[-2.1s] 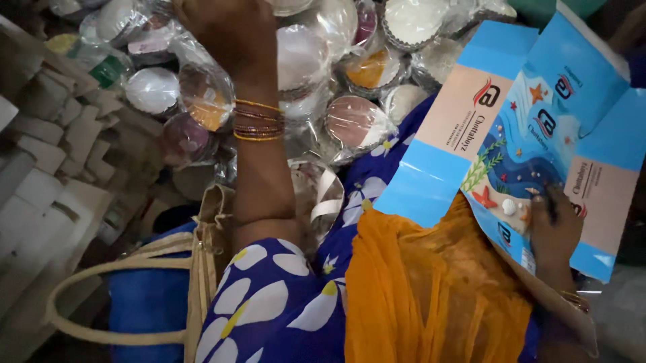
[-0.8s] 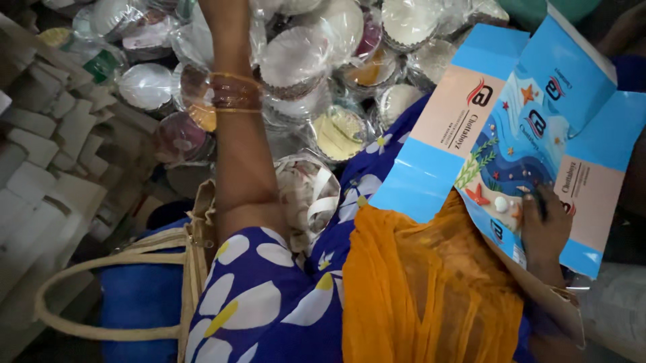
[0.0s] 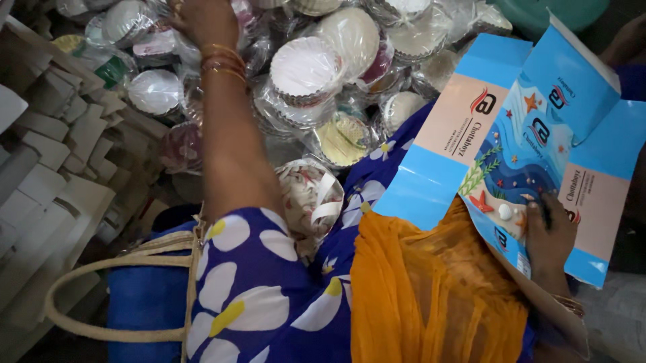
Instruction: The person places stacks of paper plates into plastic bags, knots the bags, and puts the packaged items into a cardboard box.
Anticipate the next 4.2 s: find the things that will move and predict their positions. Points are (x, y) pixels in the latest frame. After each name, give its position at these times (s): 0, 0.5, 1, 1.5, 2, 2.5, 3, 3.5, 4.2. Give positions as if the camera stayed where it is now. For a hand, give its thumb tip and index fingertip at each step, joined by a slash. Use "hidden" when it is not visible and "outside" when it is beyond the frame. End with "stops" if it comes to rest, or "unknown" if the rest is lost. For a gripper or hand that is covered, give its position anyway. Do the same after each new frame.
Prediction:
bagged plates with pale yellow top: (341, 139) (341, 139) (341, 139) (341, 139) (341, 139) (341, 139) (341, 139) (340, 120) (383, 154)
bagged plates with magenta top: (376, 63) (376, 63) (376, 63) (376, 63) (376, 63) (376, 63) (376, 63) (376, 63) (363, 34)
bagged plates with white top: (305, 69) (302, 58) (286, 10) (223, 71) stops
bagged cream plate stack: (350, 40) (350, 40) (350, 40) (365, 30) (283, 47) (292, 33) stops
bagged beige plate stack: hidden hidden (310, 98) (310, 98) (310, 98) (301, 93) (247, 41) (239, 35) (239, 35)
right hand: (532, 207)/(544, 199) (531, 205)/(541, 195) (535, 205)/(546, 198) (534, 206)/(545, 198) (534, 207)/(545, 198) (534, 206)/(545, 197) (535, 208)/(545, 197) (519, 203)/(530, 181) (386, 148)/(384, 139)

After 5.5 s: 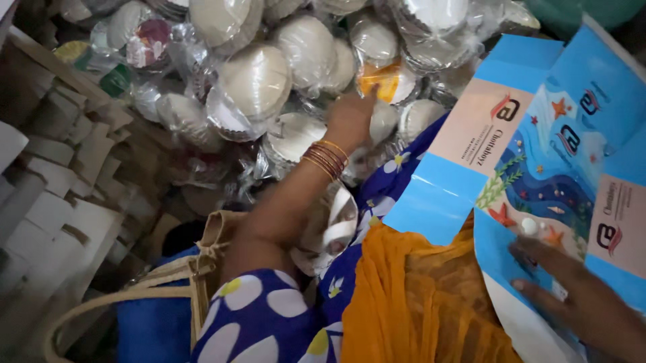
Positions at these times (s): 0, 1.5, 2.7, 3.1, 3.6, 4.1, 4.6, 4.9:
stack of paper plates printed HB: hidden hidden hidden hidden hidden outside (586, 211) (556, 235)
flattened blue printed cardboard box: (545, 176) (575, 198) (555, 177) (543, 184) (571, 192) (562, 188) (592, 204) (580, 204)
left hand: (368, 137)/(373, 93) (409, 13)/(418, 4) (387, 22)/(401, 4) (353, 76)/(364, 48) (458, 118)/(445, 90) outside (566, 213)/(563, 193) (550, 226)/(550, 203)
right hand: (511, 281)/(514, 252) (525, 279)/(511, 256) (511, 275)/(498, 252) (513, 271)/(494, 253) (538, 277)/(527, 252) (559, 290)/(582, 269) (556, 287)/(552, 267) outside

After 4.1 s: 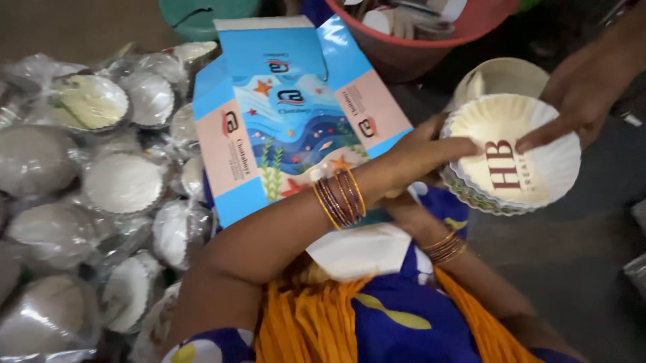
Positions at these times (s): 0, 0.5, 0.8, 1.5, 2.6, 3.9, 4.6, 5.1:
stack of paper plates printed HB: (513, 154) (326, 134) (335, 160) (327, 165) (354, 178) (362, 177) (349, 173) (374, 182)
clear plastic bag: hidden hidden hidden (518, 105) (378, 122) (380, 126) (378, 127) (379, 137)
left hand: (476, 153)/(457, 114) (314, 148)/(309, 134) (322, 161)/(315, 143) (304, 165)/(302, 121) (332, 184)/(330, 147) (352, 200)/(345, 153) (345, 191)/(318, 146) (343, 213)/(343, 158)
right hand: (369, 190)/(368, 163) (353, 199)/(345, 186) (473, 102)/(472, 95) (445, 132)/(443, 136) (363, 161)/(358, 151) (368, 161)/(359, 153) (361, 158)/(359, 149) (368, 185)/(364, 168)

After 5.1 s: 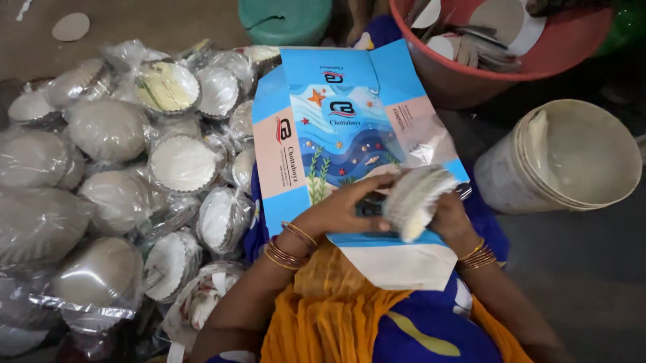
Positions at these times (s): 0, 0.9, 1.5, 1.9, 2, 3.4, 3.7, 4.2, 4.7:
stack of paper plates printed HB: (418, 201) (560, 172) (529, 243) (539, 180) (540, 183) (459, 163) (499, 159) (482, 167) (529, 201)
clear plastic bag: (429, 156) (409, 185) (371, 168) (310, 121) (301, 98) (385, 119) (388, 104) (375, 87) (451, 188)
left hand: (383, 227)/(391, 172) (325, 142)/(333, 135) (359, 155)/(362, 144) (281, 65)/(286, 62) (283, 57)/(287, 32) (385, 181)/(393, 142) (374, 145)/(366, 133) (346, 102)/(346, 98) (402, 189)/(403, 181)
right hand: (410, 202)/(409, 185) (535, 169)/(494, 148) (564, 181)/(520, 162) (549, 180)/(494, 167) (531, 175)/(485, 170) (462, 169)/(438, 160) (492, 168)/(473, 160) (476, 173)/(456, 166) (507, 168)/(472, 155)

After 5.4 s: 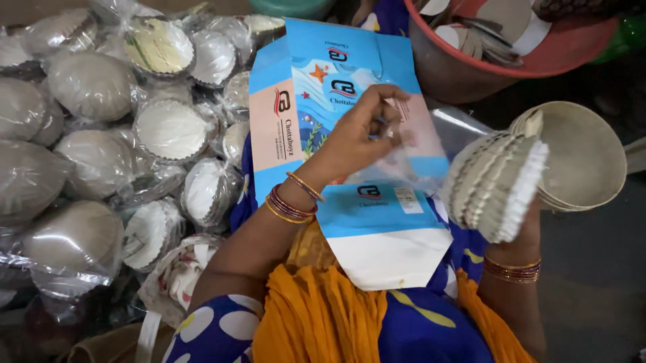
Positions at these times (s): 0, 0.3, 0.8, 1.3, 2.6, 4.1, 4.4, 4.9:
stack of paper plates printed HB: (495, 186) (552, 162) (523, 125) (426, 206) (429, 205) (433, 173) (435, 180) (443, 162)
clear plastic bag: (429, 146) (434, 144) (426, 129) (413, 147) (435, 131) (416, 116) (418, 129) (438, 117)
left hand: (400, 134)/(399, 105) (383, 154)/(386, 125) (383, 146)/(382, 111) (419, 146)/(396, 125) (402, 158)/(455, 141) (397, 159)/(433, 137) (406, 168)/(439, 145) (391, 155)/(393, 138)
right hand: (502, 168)/(488, 145) (497, 176)/(505, 150) (526, 136)/(501, 122) (434, 196)/(417, 178) (433, 179)/(435, 142) (445, 160)/(444, 149) (444, 164)/(443, 153) (459, 156)/(463, 141)

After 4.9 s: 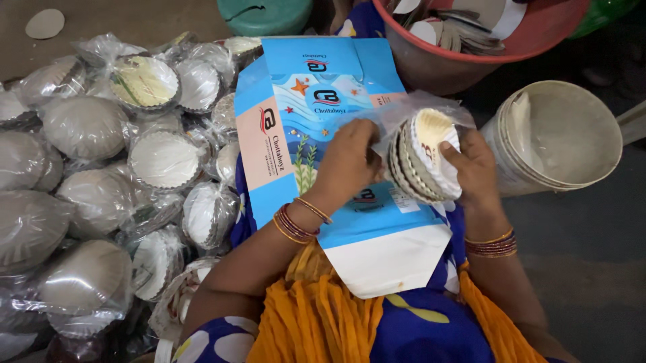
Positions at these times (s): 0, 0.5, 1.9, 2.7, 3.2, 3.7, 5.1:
stack of paper plates printed HB: (426, 156) (426, 163) (423, 164) (429, 178) (466, 184) (426, 213) (430, 146)
clear plastic bag: (414, 113) (417, 119) (419, 119) (427, 127) (400, 120) (412, 135) (410, 142)
left hand: (372, 155)/(371, 139) (387, 169)/(384, 158) (407, 190)/(394, 140) (396, 183)/(405, 154) (370, 144)/(376, 132) (381, 172)/(407, 166) (413, 211)/(444, 200)
right hand: (441, 148)/(443, 133) (433, 149)/(435, 138) (437, 152)/(439, 135) (432, 170)/(434, 153) (477, 155)/(472, 139) (422, 184)/(418, 142) (449, 150)/(432, 134)

